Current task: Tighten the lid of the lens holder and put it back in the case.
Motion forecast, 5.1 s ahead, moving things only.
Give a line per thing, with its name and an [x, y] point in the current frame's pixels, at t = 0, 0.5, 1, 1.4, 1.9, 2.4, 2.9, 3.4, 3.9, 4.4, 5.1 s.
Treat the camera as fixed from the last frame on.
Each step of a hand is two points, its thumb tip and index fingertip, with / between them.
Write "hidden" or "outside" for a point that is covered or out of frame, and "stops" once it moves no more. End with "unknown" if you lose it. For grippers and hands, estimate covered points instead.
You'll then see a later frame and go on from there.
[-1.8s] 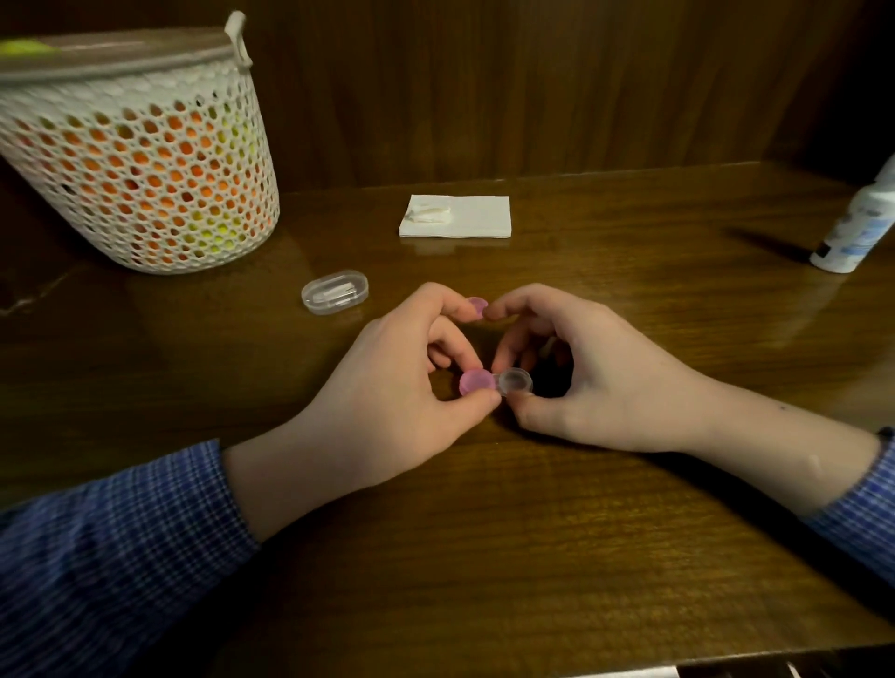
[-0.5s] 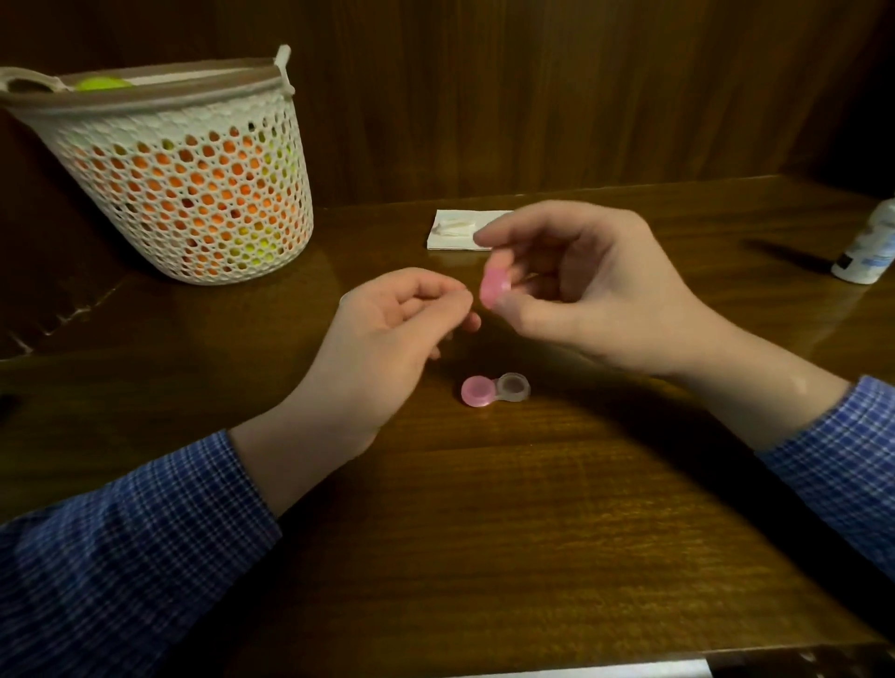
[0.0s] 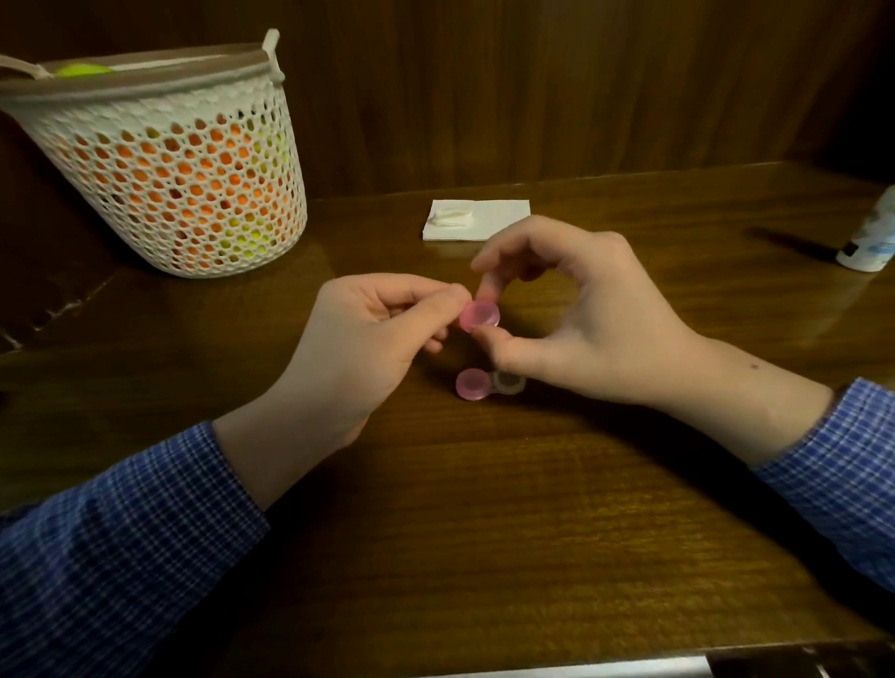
pink round screw lid: [480, 316] [513, 367] [509, 375] [510, 376] stops
left hand: [452, 300]/[470, 294] [486, 395]/[497, 366] [486, 401]/[500, 380] [486, 402]/[499, 385] [487, 399]/[499, 381] stops
right hand: [475, 326]/[473, 270] [519, 380]/[512, 359] [516, 390]/[506, 371] [515, 391]/[509, 373] [512, 397]/[509, 374] [514, 391]/[500, 374] [509, 396]/[500, 376] [512, 394]/[499, 375] [502, 399]/[500, 382] [509, 396]/[501, 381] [516, 397]/[497, 379]

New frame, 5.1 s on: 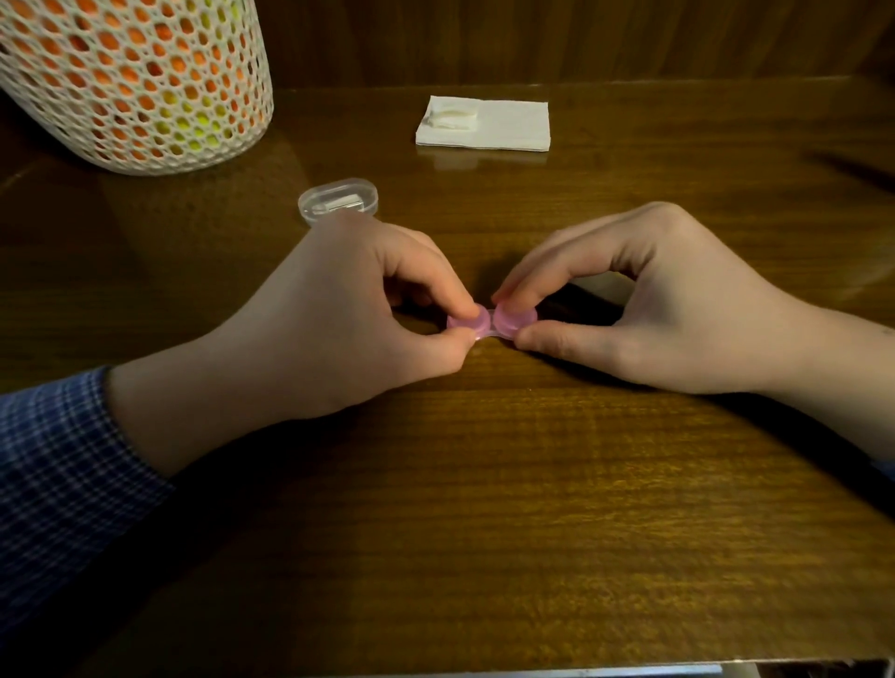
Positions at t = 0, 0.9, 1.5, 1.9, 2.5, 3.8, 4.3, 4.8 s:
right hand: [520, 338]/[498, 315] [498, 345]/[507, 323] [516, 348]/[484, 295] [511, 350]/[495, 321] [510, 342]/[491, 319] [528, 339]/[509, 321] [522, 340]/[508, 325] [534, 338]/[515, 318]

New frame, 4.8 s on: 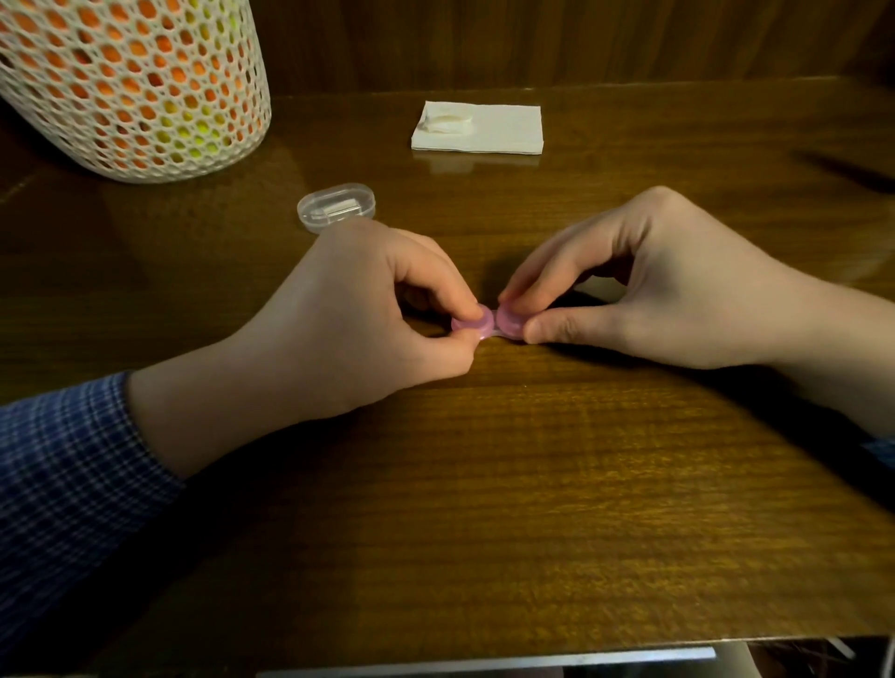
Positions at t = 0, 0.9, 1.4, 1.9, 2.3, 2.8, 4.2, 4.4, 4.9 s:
right hand: [528, 336]/[510, 317] [518, 343]/[513, 323] [519, 350]/[515, 317] [524, 342]/[510, 316] [528, 342]/[513, 321] [528, 336]/[518, 326] [504, 343]/[501, 328] [501, 341]/[488, 312] [505, 335]/[482, 308]

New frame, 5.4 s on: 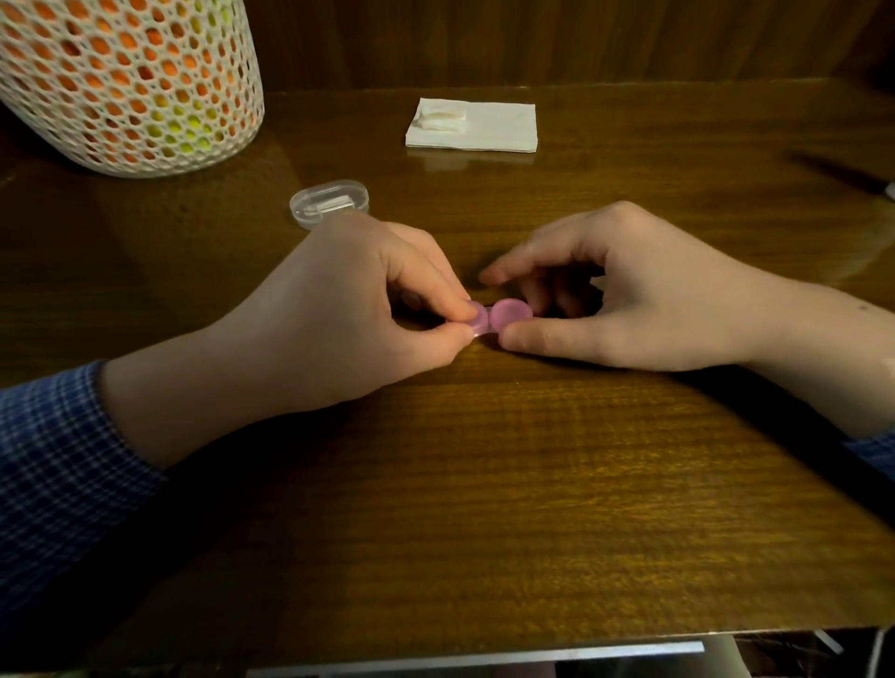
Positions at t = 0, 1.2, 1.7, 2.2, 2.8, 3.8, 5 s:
clear oval hinged case: [329, 201] [329, 201] [329, 201] [329, 201] [351, 195] [531, 232] [528, 229]
left hand: [476, 332]/[493, 317] [483, 330]/[497, 318] [485, 323]/[492, 315] [345, 159]/[359, 146] [360, 206]/[358, 183] [540, 233]/[530, 193] [518, 260]/[507, 112]
right hand: [498, 337]/[472, 297] [486, 327]/[474, 315] [489, 327]/[483, 314] [488, 325]/[455, 290] [547, 235]/[536, 199] [552, 236]/[550, 211] [609, 88]/[577, 155]

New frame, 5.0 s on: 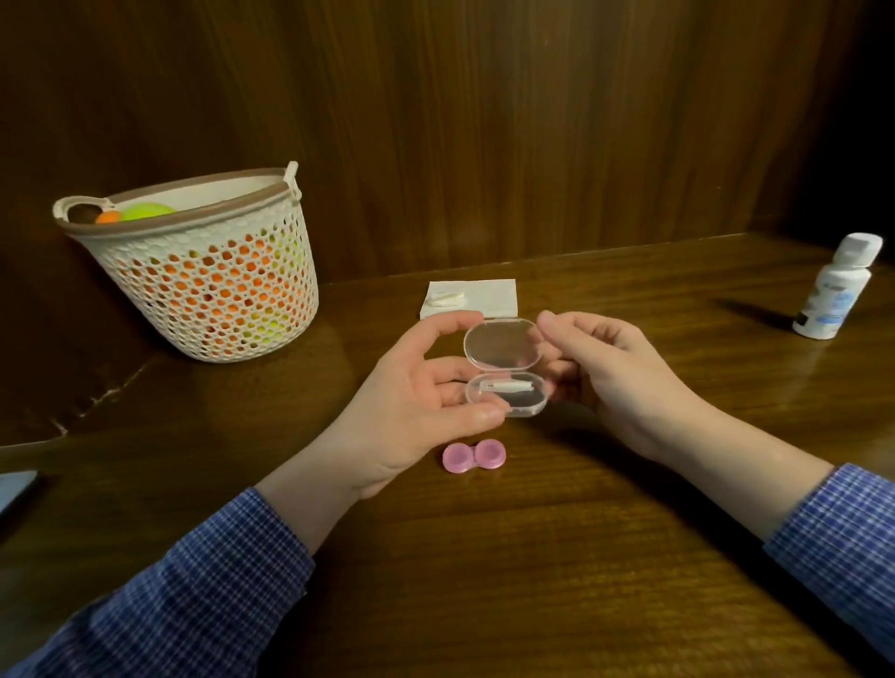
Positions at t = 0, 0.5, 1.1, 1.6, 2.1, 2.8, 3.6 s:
pink round screw lid: [489, 453] [487, 452] [500, 396] [486, 409] [506, 414] [505, 403] [428, 391]
pink two-well contact lens holder: [474, 456] [472, 455] [486, 397] [473, 408] [490, 413] [488, 404] [414, 392]
clear oval hinged case: [506, 391] [446, 378] [472, 398] [475, 404] [491, 408] [490, 401] [416, 388]
left hand: [497, 420]/[481, 323] [444, 406]/[422, 326] [464, 429]/[450, 338] [469, 434]/[455, 339] [480, 438]/[469, 342] [474, 428]/[479, 386] [421, 407]/[419, 383]
right hand: [536, 316]/[526, 351] [488, 470]/[486, 450] [505, 400]/[488, 389] [497, 416]/[481, 408] [499, 400]/[493, 384] [507, 375]/[488, 381] [498, 406]/[484, 378]

